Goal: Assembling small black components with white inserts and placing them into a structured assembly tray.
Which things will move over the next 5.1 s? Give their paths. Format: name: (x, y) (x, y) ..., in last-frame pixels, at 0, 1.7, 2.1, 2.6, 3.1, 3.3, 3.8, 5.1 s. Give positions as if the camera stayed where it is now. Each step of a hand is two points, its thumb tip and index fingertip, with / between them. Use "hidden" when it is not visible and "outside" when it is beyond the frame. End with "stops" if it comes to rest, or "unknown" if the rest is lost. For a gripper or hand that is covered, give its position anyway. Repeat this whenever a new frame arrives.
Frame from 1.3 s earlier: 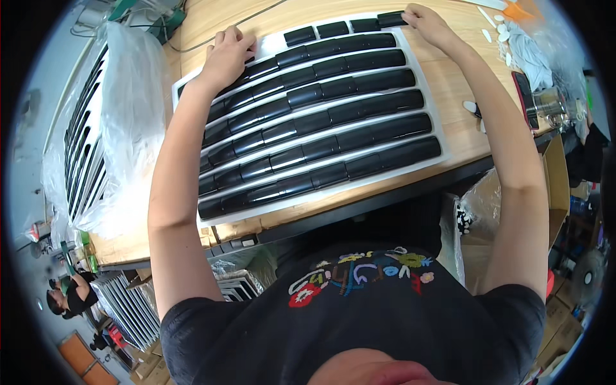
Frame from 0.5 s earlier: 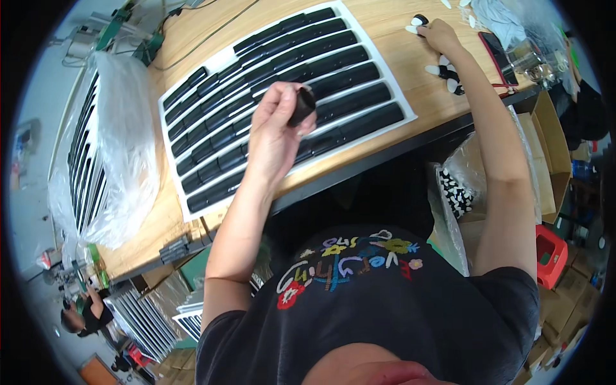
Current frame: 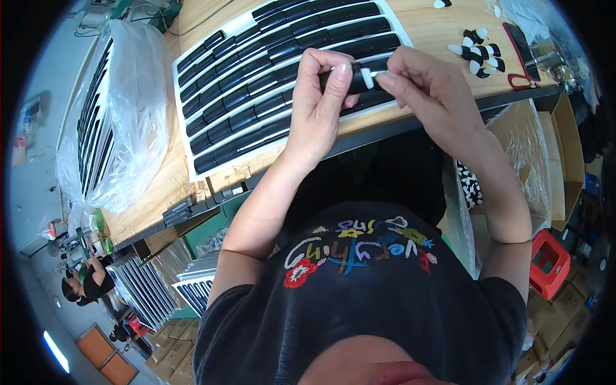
glossy black shell: (345, 80) outside stops
glossy black shell: (214, 39) (276, 52) (305, 70) (289, 95) outside outside outside outside
glossy black shell: (197, 53) (197, 53) (197, 53) (197, 53) (199, 53) (199, 53) (203, 50) (329, 101)
black plug with white insert: (442, 3) (430, 14) (342, 66) (345, 93) hidden hidden hidden hidden
left hand: (341, 66)/(346, 65) (292, 51)/(288, 44) (314, 63)/(317, 56) (318, 93)/(315, 81) (202, 45)/(210, 35) (197, 56)/(203, 48) (210, 55)/(197, 48) (341, 99)/(339, 89)
right hand: (387, 77)/(404, 86) (424, 3)/(437, 9) (349, 65)/(356, 64) (337, 94)/(348, 94) outside outside outside (360, 102)/(374, 112)

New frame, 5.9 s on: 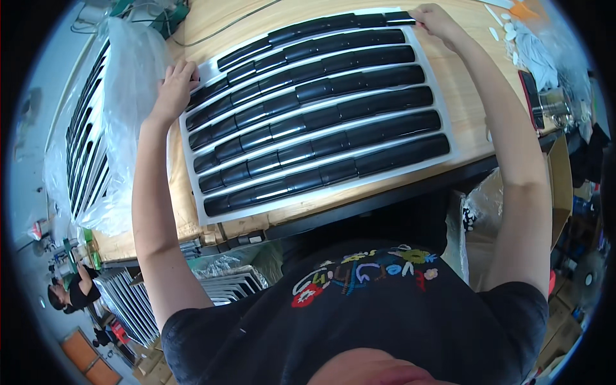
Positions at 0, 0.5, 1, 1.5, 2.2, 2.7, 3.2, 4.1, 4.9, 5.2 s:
glossy black shell: (398, 17) (375, 22) (375, 22) (375, 22) (375, 22) (375, 22) (375, 22) (375, 22) (364, 21) (400, 42)
glossy black shell: (193, 81) (216, 84) (434, 148) (503, 155) (477, 128) (472, 126) (466, 120) (398, 14) hidden hidden
black plug with white insert: hidden hidden (482, 122) (479, 135) (461, 114) hidden hidden hidden hidden hidden
left hand: (192, 83)/(193, 77) (209, 67)/(200, 52) (428, 141)/(428, 124) (459, 159)/(460, 132) (456, 122)/(469, 105) (472, 117)/(475, 110) (465, 115)/(459, 116) (395, 112)/(399, 91) (360, 23)/(352, 9) (394, 47)/(393, 38)
right hand: (408, 14)/(415, 23) (480, 75)/(486, 72) (488, 121)/(493, 119) (495, 148)/(500, 130) (476, 126)/(478, 111) (476, 125)/(474, 110) (467, 122)/(469, 113) (405, 11)/(415, 12) (432, 26)/(439, 21) (417, 6)/(410, 0)

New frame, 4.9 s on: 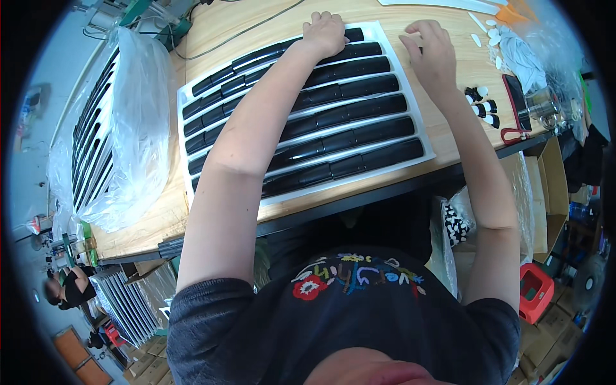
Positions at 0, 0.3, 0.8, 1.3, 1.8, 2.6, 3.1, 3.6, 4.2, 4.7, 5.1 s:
white tray of black components: (306, 116) (306, 116) (306, 116) (306, 116) (306, 116) (306, 116) (306, 116) (308, 125) (301, 112) (308, 123) (227, 288)
glossy black shell: (348, 36) (373, 53) (383, 162) (363, 154) (362, 28) (345, 36) (345, 36) hidden hidden hidden hidden
glossy black shell: hidden hidden (415, 58) (415, 58) (415, 58) (402, 32) (354, 37) hidden hidden hidden hidden
left hand: (345, 38)/(338, 24) (367, 58)/(365, 49) (382, 166)/(374, 154) (366, 145)/(360, 143) (329, 101)/(322, 80) (331, 101)/(327, 82) (335, 100)/(329, 82) (257, 58)/(249, 44) (272, 58)/(255, 46) (272, 48)/(248, 45) (109, 273)/(96, 277)
right hand: (407, 36)/(414, 30) (387, 18)/(381, 13) (402, 77)/(339, 105) (357, 79)/(325, 117) (367, 22)/(375, 24) (412, 27)/(420, 21) (377, 26)/(390, 34) (352, 192)/(338, 193) (320, 163)/(310, 165) (415, 174)/(397, 162) (290, 317)/(274, 293)

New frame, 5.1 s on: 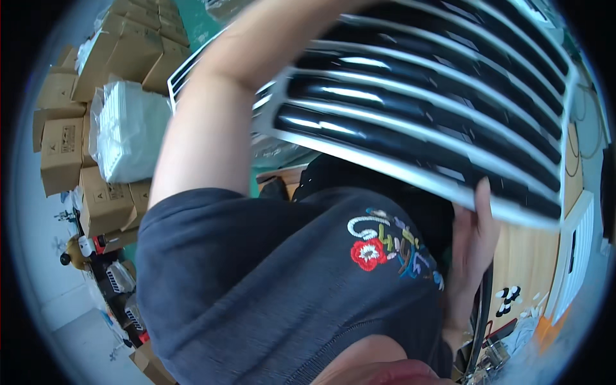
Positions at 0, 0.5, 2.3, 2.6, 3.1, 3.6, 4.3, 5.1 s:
white tray of black components: (424, 101) (245, 76) (265, 81) (260, 86) (256, 84) (252, 83) (247, 82) (255, 92)
left hand: outside (209, 18)/(192, 17) (182, 117)/(186, 123) (177, 119)/(180, 125) (177, 122)/(179, 125) (175, 119)/(178, 122) (173, 117)/(176, 119) (181, 116)/(182, 118)
right hand: (489, 188)/(481, 168) (266, 96)/(261, 94) (343, 43)/(342, 45) (331, 43)/(332, 44) (330, 41)/(327, 45) (331, 51)/(336, 59) (332, 45)/(339, 51) (344, 55)/(348, 61)

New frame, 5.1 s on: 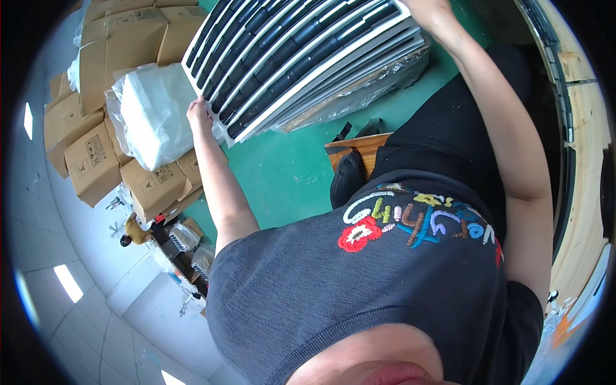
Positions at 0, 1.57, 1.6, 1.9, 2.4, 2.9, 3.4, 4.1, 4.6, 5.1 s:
white tray of black components: (279, 48) (266, 26) stops
left hand: (200, 95)/(203, 97) (293, 6)/outside (304, 6)/outside (474, 150)/(488, 137) (499, 151)/(523, 145) (574, 138)/(581, 144) unknown
right hand: outside (475, 78)/(465, 76) (476, 80)/(466, 77) (473, 96)/(469, 93) (508, 120)/(509, 112) (520, 178)/(522, 156) unknown

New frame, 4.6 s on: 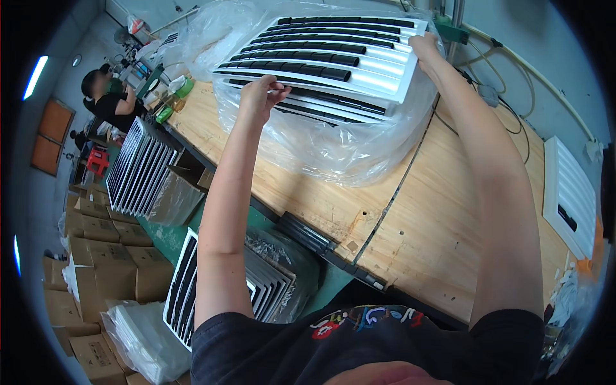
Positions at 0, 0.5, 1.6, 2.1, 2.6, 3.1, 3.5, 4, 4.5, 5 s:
partly filled white tray of black shells: (322, 53) (329, 52) (344, 47) (516, 261) (496, 291) (477, 269) (488, 293) stops
glossy black shell: hidden hidden hidden hidden (531, 279) (495, 255) (498, 260) (501, 293) (482, 323) (476, 331)
black plug with white insert: (514, 327) (514, 327) (514, 327) (514, 327) (514, 327) (514, 327) (514, 327) (518, 314) (488, 328) (480, 335)
left hand: (273, 76)/(276, 81) (269, 74)/(271, 80) (253, 54)/(253, 59) (450, 206)/(443, 220) (445, 292)/(443, 297) (479, 290)/(480, 288) (498, 260)/(504, 261) (501, 303)/(510, 289) (482, 331)/(486, 320) (478, 335)/(479, 328)
right hand: (407, 39)/(419, 34) (412, 31)/(423, 17) (433, 39)/(442, 18) (583, 213)/(592, 192) (537, 275)/(552, 254) (527, 259)/(535, 250) (516, 321)/(520, 317) (517, 323)/(518, 320) (486, 335)/(487, 338) (478, 340)/(476, 346)

